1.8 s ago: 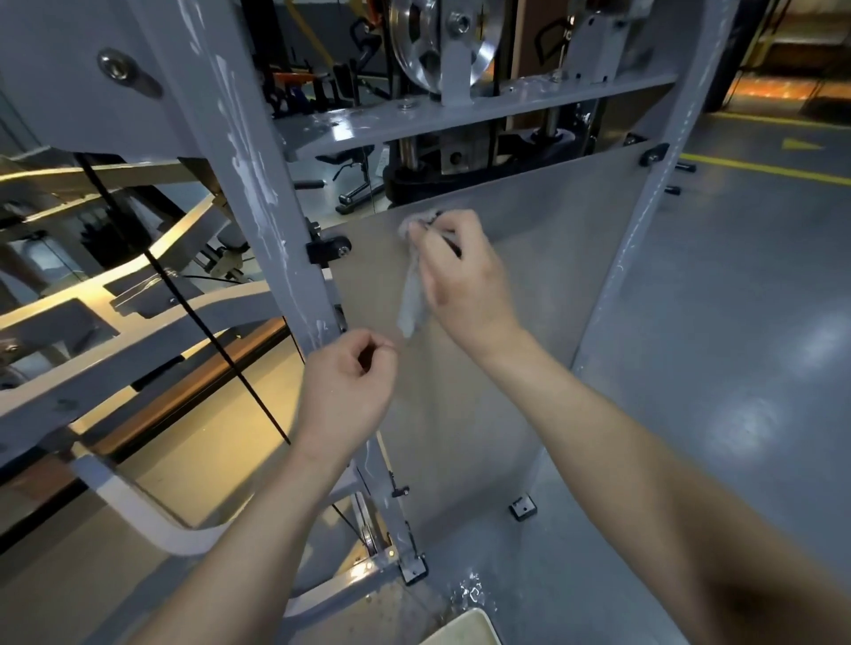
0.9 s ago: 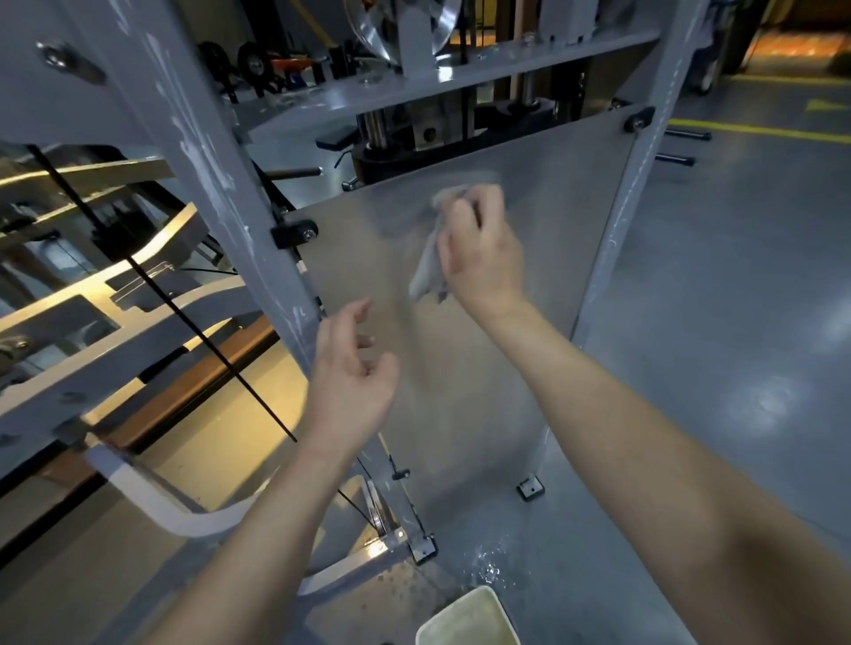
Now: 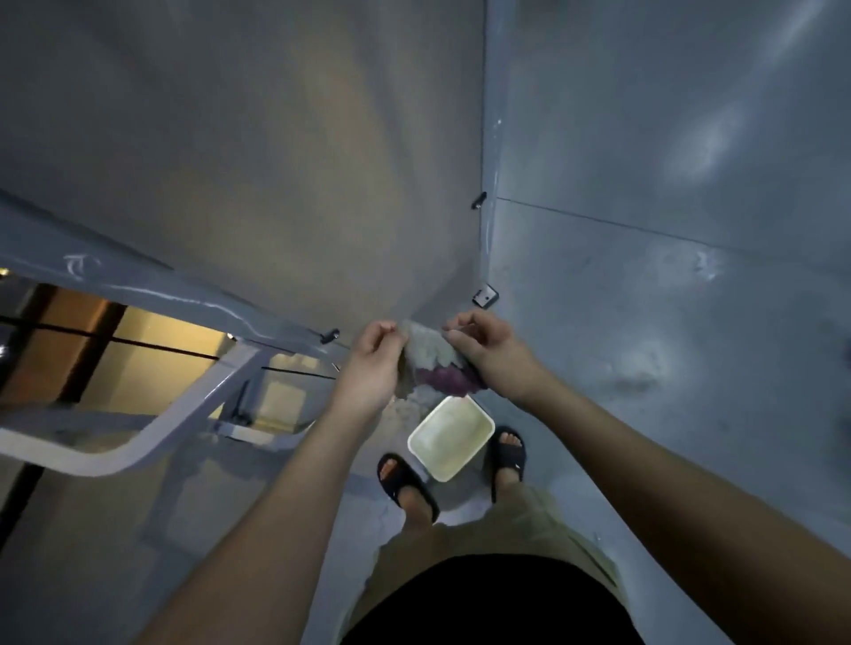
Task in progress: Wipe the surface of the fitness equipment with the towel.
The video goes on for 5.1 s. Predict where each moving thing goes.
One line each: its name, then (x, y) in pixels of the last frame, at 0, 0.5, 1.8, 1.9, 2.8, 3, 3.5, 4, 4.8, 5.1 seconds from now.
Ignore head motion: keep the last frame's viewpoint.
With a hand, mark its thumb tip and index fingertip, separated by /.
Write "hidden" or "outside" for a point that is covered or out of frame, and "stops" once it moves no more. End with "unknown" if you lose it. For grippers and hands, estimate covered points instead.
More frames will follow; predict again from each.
purple and gray towel: (436, 362) (450, 343) (360, 248) (385, 262) (391, 263) (352, 243) (343, 273) (387, 301) (408, 281) (387, 263)
left hand: (398, 331)/(409, 339) (449, 333)/(443, 341) (334, 352)/(345, 343) (331, 351)/(344, 339) (334, 344)/(323, 298) (328, 345)/(325, 291) (316, 357)/(320, 299) (323, 365)/(328, 313) (340, 378)/(351, 346) (344, 376)/(346, 357)
right hand: (449, 334)/(447, 331) (464, 321)/(465, 329) (363, 241)/(367, 232) (390, 251)/(391, 250) (412, 250)/(407, 260) (365, 232)/(367, 237) (352, 267)/(355, 266) (390, 300)/(388, 304) (410, 281)/(409, 283) (395, 264)/(393, 264)

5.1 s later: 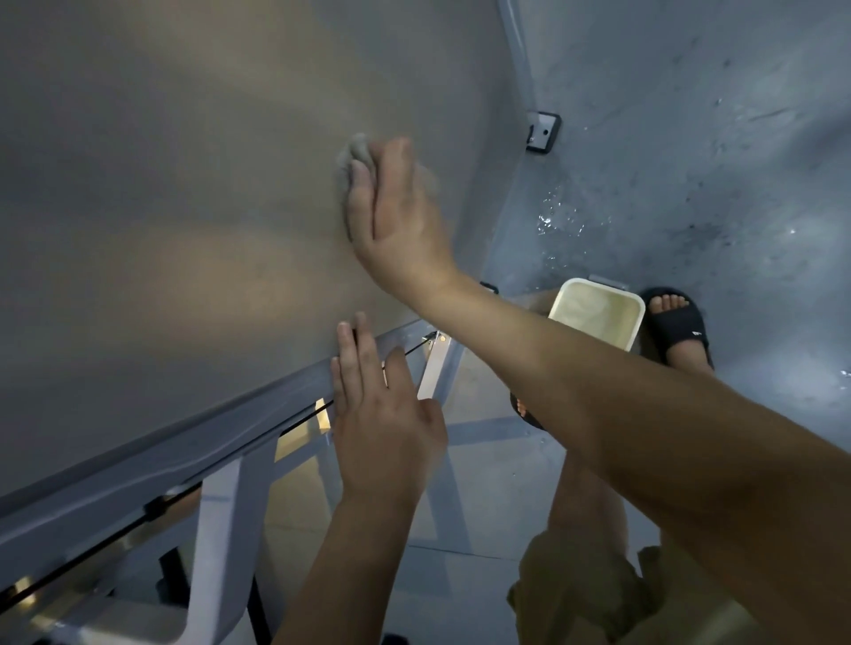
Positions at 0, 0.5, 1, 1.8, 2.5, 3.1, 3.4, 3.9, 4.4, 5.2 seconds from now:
purple and gray towel: (359, 173) (404, 286) (324, 642) outside outside outside (393, 641) outside (449, 466) (467, 318)
left hand: (406, 403)/(394, 365) (379, 447)/(360, 376) outside/(231, 592) outside outside outside outside/(340, 597) outside (420, 472)/(413, 451) (411, 355)/(395, 344)
right hand: (373, 164)/(374, 168) (367, 231)/(404, 257) (77, 624)/(273, 542) unknown

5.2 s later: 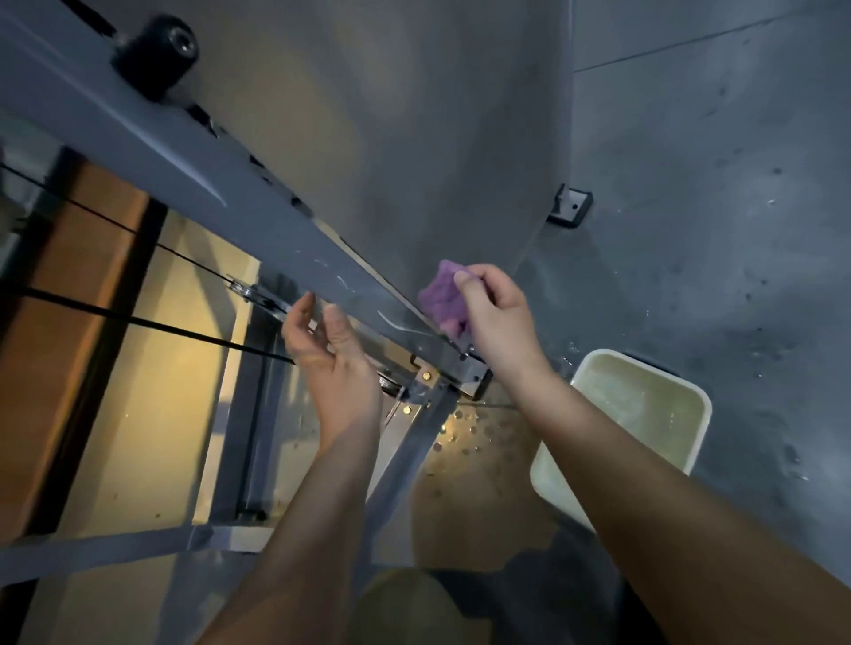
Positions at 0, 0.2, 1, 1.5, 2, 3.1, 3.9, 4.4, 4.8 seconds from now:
purple and gray towel: (447, 295) (442, 262) (317, 110) (284, 42) outside outside outside outside (502, 3)
left hand: (330, 299)/(314, 291) (300, 289)/(261, 274) (290, 251)/(210, 218) (288, 255)/(219, 217) (299, 251)/(226, 221) (297, 260)/(214, 215) (298, 265)/(225, 222) (295, 260)/(223, 225) (302, 259)/(228, 225)
right hand: (462, 275)/(453, 289) (455, 241)/(442, 248) (307, 88)/(294, 44) outside outside outside outside outside outside/(520, 7)

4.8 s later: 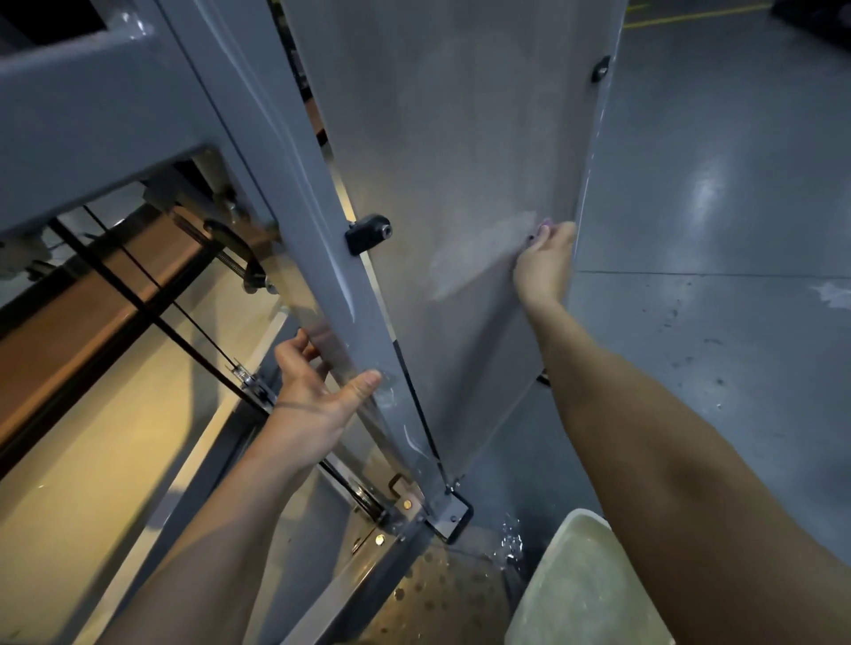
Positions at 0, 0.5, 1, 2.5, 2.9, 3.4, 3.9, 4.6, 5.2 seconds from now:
purple and gray towel: (540, 234) (499, 277) (512, 421) (555, 452) (590, 463) (561, 423) (574, 450) (584, 471) (555, 442)
left hand: (377, 371)/(320, 331) (373, 373)/(320, 335) (465, 431)/(458, 433) (516, 418)/(506, 394) (542, 421)/(545, 425) (490, 388)/(481, 371) (502, 401)/(522, 408) (548, 465)/(522, 454) (544, 392)/(557, 397)
right hand: (554, 229)/(551, 239) (501, 276)/(498, 280) (526, 391)/(517, 394) (584, 457)/(574, 449) (611, 428)/(619, 451) (620, 402)/(622, 379) (634, 427)/(615, 399) (625, 421)/(631, 442) (620, 396)/(615, 408)

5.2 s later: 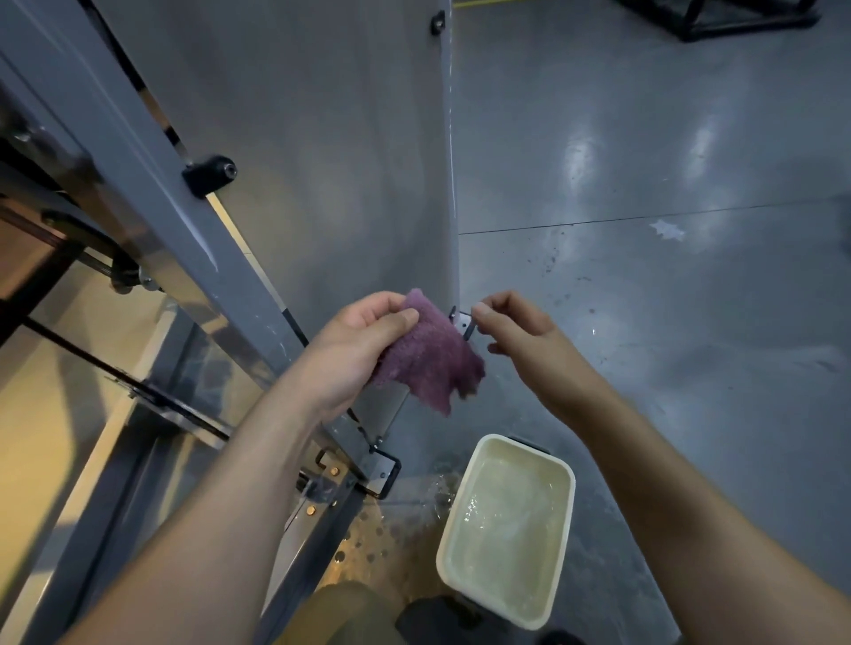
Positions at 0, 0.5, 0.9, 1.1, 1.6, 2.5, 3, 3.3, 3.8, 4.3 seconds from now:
purple and gray towel: (429, 354) (403, 332) (421, 335) (400, 336) (362, 290) (439, 166) (388, 83) (386, 31) (391, 7) outside
left hand: (415, 313)/(425, 315) (377, 314)/(362, 279) (394, 314)/(387, 340) (368, 314)/(360, 331) (231, 269)/(169, 266) (232, 262)/(152, 240) (235, 265)/(159, 242) (230, 255)/(155, 238) (227, 264)/(146, 239) (228, 267)/(144, 234)
right hand: (475, 304)/(477, 318) (422, 346)/(421, 296) (435, 295)/(421, 314) (407, 323)/(405, 314) (378, 273)/(371, 278) (435, 164)/(436, 171) (385, 82)/(388, 90) (383, 29)/(383, 34) outside outside

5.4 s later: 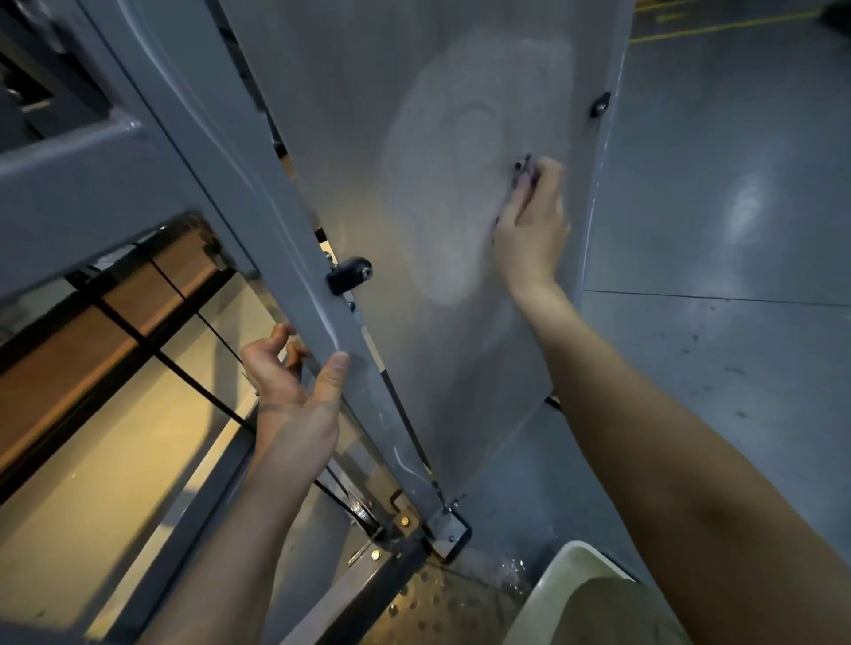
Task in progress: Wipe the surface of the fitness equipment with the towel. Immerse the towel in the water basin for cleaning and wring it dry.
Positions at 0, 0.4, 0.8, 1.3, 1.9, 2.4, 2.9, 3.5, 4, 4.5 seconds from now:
purple and gray towel: (525, 181) (539, 259) (531, 298) (542, 306) (429, 413) (433, 379) (435, 341) (461, 396) (465, 436) (597, 600)
left hand: (347, 353)/(293, 326) (351, 376)/(284, 332) (373, 428)/(320, 376) (370, 424)/(328, 382) (366, 425)/(326, 384) (368, 425)/(325, 385) (369, 424)/(330, 390) (411, 522)/(401, 505) (441, 537)/(442, 525) (596, 602)/(596, 576)
right hand: (526, 178)/(530, 166) (543, 254)/(545, 254) (537, 286)/(540, 283) (555, 289)/(552, 294) (431, 404)/(428, 389) (441, 370)/(423, 363) (446, 341)/(432, 330) (468, 404)/(458, 388) (477, 437)/(467, 424) (602, 588)/(605, 591)

